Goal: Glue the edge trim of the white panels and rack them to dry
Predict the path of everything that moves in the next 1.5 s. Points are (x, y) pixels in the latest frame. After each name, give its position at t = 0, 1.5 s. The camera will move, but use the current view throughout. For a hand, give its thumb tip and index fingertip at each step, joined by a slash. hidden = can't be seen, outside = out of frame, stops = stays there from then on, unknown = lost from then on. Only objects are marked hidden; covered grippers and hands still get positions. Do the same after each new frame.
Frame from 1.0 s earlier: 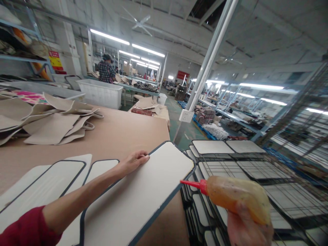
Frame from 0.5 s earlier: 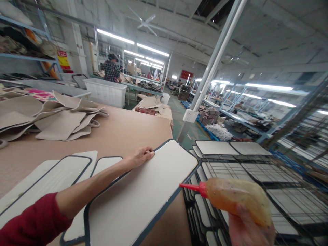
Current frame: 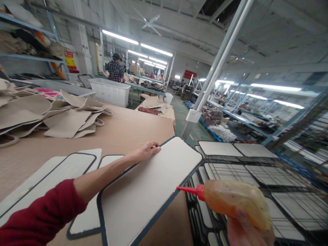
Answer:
glue squeeze bottle with red nozzle: (233, 200) (223, 203)
white panel with dark trim: (148, 191) (160, 179)
left hand: (163, 149)/(159, 151) (168, 143)/(164, 145)
right hand: (235, 203)/(248, 192) (222, 205)/(232, 194)

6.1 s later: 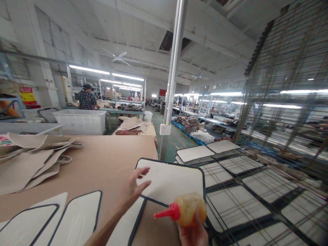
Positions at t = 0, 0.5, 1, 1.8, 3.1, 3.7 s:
glue squeeze bottle with red nozzle: (187, 210) (211, 203) (239, 196) (234, 196) hidden (238, 213)
white panel with dark trim: (172, 184) (158, 193) (134, 200) (130, 209) (127, 206) (125, 200)
left hand: (151, 184)/(149, 171) (155, 178)/(161, 175) (141, 183)/(149, 178) (134, 184)/(146, 180) (131, 182)/(142, 180) (129, 180)/(140, 179)

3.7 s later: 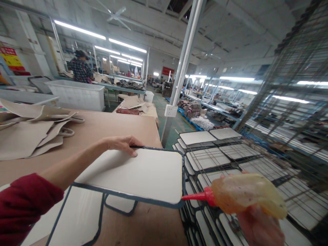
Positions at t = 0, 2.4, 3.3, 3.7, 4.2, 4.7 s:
glue squeeze bottle with red nozzle: (243, 194) (228, 191) (216, 193) (213, 193) (211, 193) (208, 195)
white panel with dark trim: (134, 174) (141, 185) (144, 182) (148, 179) (152, 175) (155, 171)
left hand: (138, 157)/(147, 157) (143, 164)/(148, 161) (146, 162)/(148, 161) (148, 161)/(150, 159) (151, 158)/(152, 157) (153, 155)/(154, 154)
right hand: (252, 197)/(248, 179) (228, 191)/(241, 188) (216, 193)/(226, 185) (212, 194)/(224, 184) (209, 196)/(220, 184) (204, 199)/(216, 186)

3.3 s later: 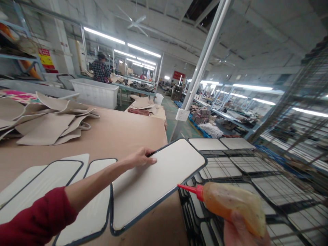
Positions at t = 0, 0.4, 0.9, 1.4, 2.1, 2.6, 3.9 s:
glue squeeze bottle with red nozzle: (231, 204) (227, 205) (224, 204) (220, 206) (212, 206) (225, 194) (219, 169)
white panel with dark trim: (155, 182) (159, 180) (163, 176) (165, 172) (167, 166) (164, 163) (166, 179)
left hand: (158, 163)/(159, 162) (160, 161)/(161, 160) (164, 159)/(163, 158) (165, 157)/(165, 156) (165, 153)/(165, 152) (162, 149)/(163, 149) (167, 160)/(171, 157)
right hand: (231, 205)/(242, 198) (227, 205)/(239, 197) (223, 207)/(234, 196) (217, 209)/(229, 197) (209, 208)/(221, 195) (232, 194)/(229, 189) (219, 172)/(231, 167)

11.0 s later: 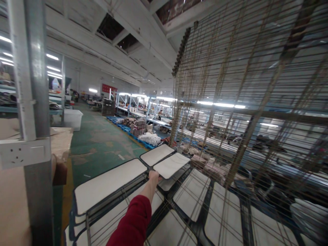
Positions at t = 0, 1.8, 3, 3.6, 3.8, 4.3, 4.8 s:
white panel with dark trim: (172, 165) (168, 184) stops

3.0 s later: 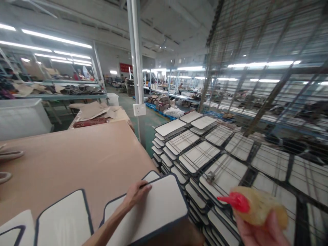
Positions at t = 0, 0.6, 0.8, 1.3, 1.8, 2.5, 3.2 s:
glue squeeze bottle with red nozzle: (255, 207) (282, 181) (281, 181) (261, 179) (263, 183) (267, 184) (281, 184)
white panel with dark trim: (148, 213) (165, 200) (167, 205) (168, 220) (163, 225) (155, 218) (160, 216)
left hand: (150, 184)/(149, 189) (186, 179)/(188, 178) (188, 182)/(193, 184) (194, 199)/(194, 192) (189, 200)/(189, 192) (179, 188)/(179, 180) (178, 175)/(171, 176)
right hand: (269, 204)/(255, 196) (304, 188)/(274, 154) (302, 190)/(269, 153) (275, 181)/(248, 152) (276, 183)/(247, 154) (281, 185)/(257, 158) (295, 189)/(289, 166)

